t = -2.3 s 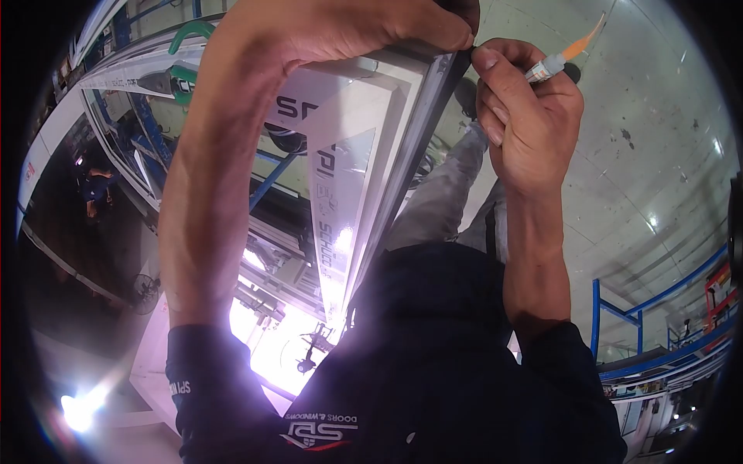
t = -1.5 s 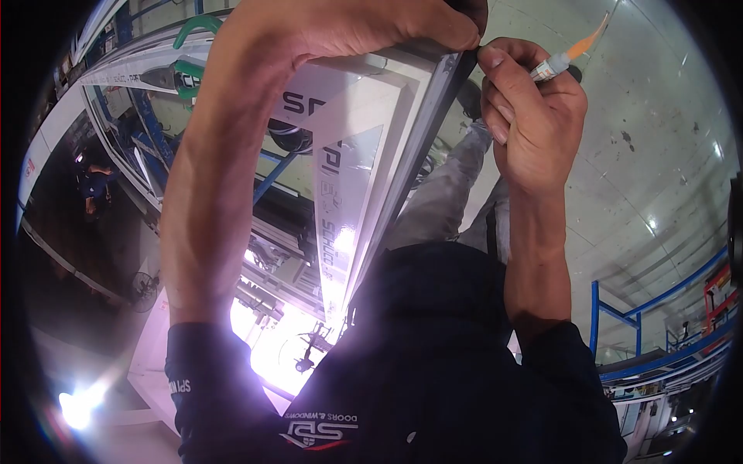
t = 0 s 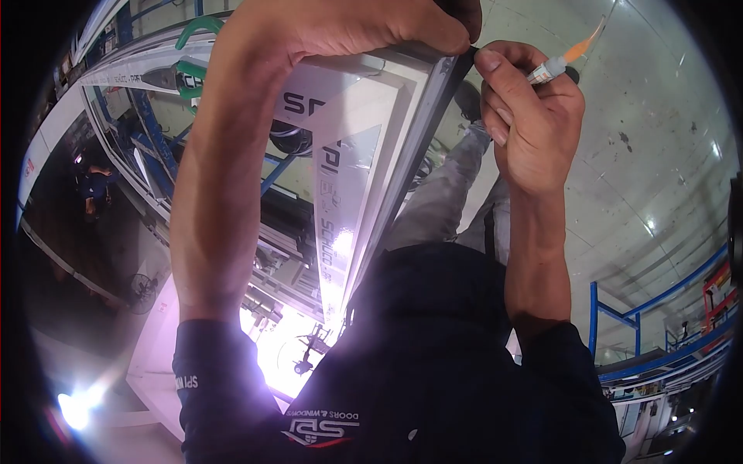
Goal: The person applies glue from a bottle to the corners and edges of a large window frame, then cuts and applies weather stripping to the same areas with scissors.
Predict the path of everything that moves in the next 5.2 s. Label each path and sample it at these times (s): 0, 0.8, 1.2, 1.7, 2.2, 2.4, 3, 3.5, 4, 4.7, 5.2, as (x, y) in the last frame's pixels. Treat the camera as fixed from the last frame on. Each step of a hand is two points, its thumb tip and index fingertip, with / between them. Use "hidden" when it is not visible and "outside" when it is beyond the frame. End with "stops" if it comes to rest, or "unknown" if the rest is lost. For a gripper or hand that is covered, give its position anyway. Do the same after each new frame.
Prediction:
small glue tube with orange nozzle: (549, 70) (595, 105) (601, 88) (625, 54) (575, 63) (574, 65) (567, 88) (592, 70) (583, 75) (570, 81) (560, 83)
left hand: (470, 44)/(459, 38) (475, 43)/(467, 38) (464, 16)/(462, 9) (359, 80)/(313, 56) (438, 50)/(382, 9) (439, 75)/(403, 26) (461, 64)/(467, 43) (468, 44)/(440, 30) unknown
right hand: (483, 53)/(479, 55) (548, 81)/(543, 80) (590, 106)/(581, 79) (631, 68)/(621, 59) (588, 77)/(569, 59) (586, 80)/(567, 58) (580, 105)/(562, 81) (606, 86)/(586, 68) unknown

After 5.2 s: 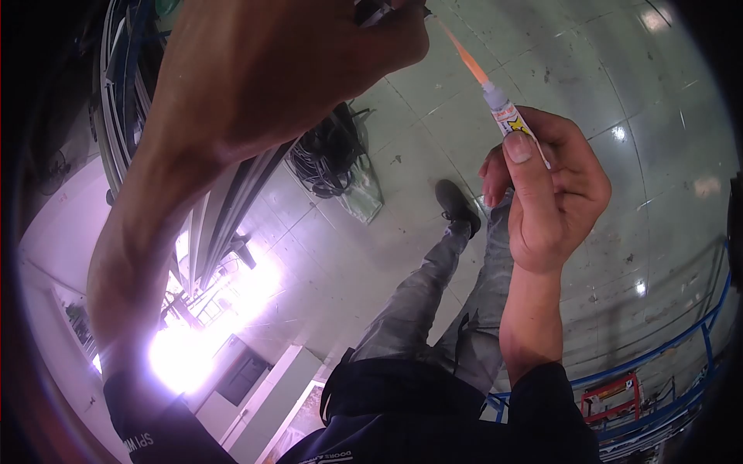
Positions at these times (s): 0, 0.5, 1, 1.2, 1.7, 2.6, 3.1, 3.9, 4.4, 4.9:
small glue tube with orange nozzle: (505, 114) (507, 113) (538, 130) (542, 135) (541, 128) (527, 105) (523, 100) (542, 116) (534, 107) (519, 107)
left hand: (417, 15)/(424, 5) (405, 6)/outside outside outside (406, 11)/outside (395, 5)/outside (398, 9)/outside (376, 10)/outside (393, 24)/(408, 8) (397, 27)/(409, 3)
right hand: (523, 133)/(505, 111) (522, 132)/(509, 115) (550, 150)/(534, 134) (557, 155)/(536, 136) (553, 143)/(537, 127) (541, 125)/(529, 107) (533, 126)/(533, 107) (551, 133)/(544, 119) (547, 123)/(534, 109) (530, 127)/(524, 111)

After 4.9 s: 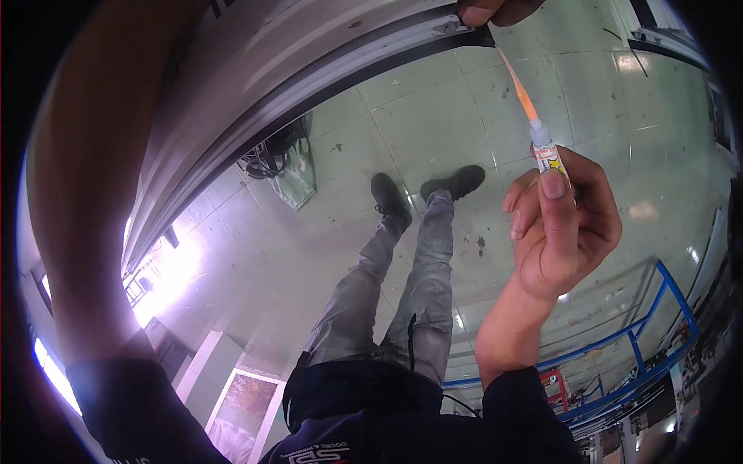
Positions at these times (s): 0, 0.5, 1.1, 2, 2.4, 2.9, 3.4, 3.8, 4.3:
small glue tube with orange nozzle: (544, 151) (542, 142) (537, 139) (534, 138) (539, 143) (550, 156) (563, 173) (547, 174) (545, 182)
left hand: (483, 46)/(495, 26) (486, 43)/(489, 16) (489, 36)/(492, 7) (492, 37)/(500, 4) (491, 36)/(501, 2) (493, 42)/(505, 2) (497, 44)/outside (502, 30)/outside (504, 15)/outside
right hand: (554, 173)/(544, 153) (549, 169)/(544, 148) (541, 164)/(540, 143) (532, 166)/(539, 143) (538, 167)/(544, 147) (553, 177)/(550, 157) (565, 190)/(552, 157) (551, 194)/(529, 159) (549, 201)/(530, 164)

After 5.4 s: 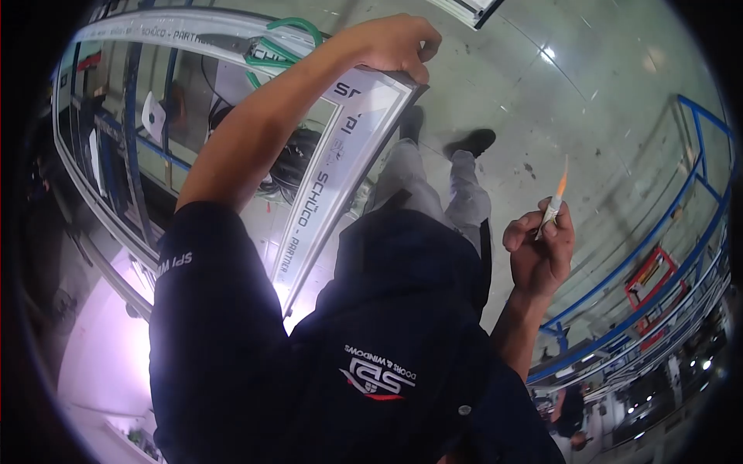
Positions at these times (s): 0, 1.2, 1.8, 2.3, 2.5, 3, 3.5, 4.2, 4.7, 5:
small glue tube with orange nozzle: (551, 210) (518, 254) (527, 253) (526, 250) (527, 250) (531, 249) (533, 249) (531, 249) (537, 229) (562, 151)
left hand: (423, 78)/(411, 57) (431, 77)/(416, 60) (423, 92)/(424, 70) (418, 98)/(422, 74) (420, 100)/(422, 75) (425, 93)/(424, 73) (425, 79)/(423, 66) (419, 62)/(424, 47) (445, 97)/(441, 95) (424, 132)/(437, 137)
right hand: (553, 227)/(541, 198) (516, 269)/(510, 242) (525, 268)/(518, 243) (523, 264)/(517, 241) unknown

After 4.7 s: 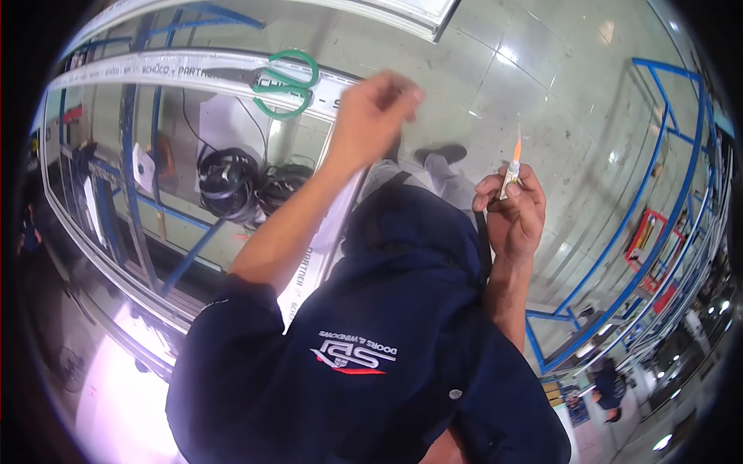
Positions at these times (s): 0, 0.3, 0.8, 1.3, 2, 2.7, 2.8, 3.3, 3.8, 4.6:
small glue tube with orange nozzle: (511, 175) (513, 112) (544, 36) (525, 25) (501, 28) (511, 10) (512, 6) outside outside outside
left hand: (420, 94)/(416, 95) (407, 130)/(418, 133) (393, 108)/(390, 108) (398, 104)/(395, 107) (397, 110)/(399, 109) (395, 104)/(396, 104) (394, 109)/(396, 106) stops
right hand: (515, 185)/(502, 169) (521, 122)/(503, 109) (554, 41)/(535, 40) (538, 27)/(519, 29) (513, 29)/(495, 33) (524, 12)/(506, 15) (524, 9)/(507, 12) outside outside outside

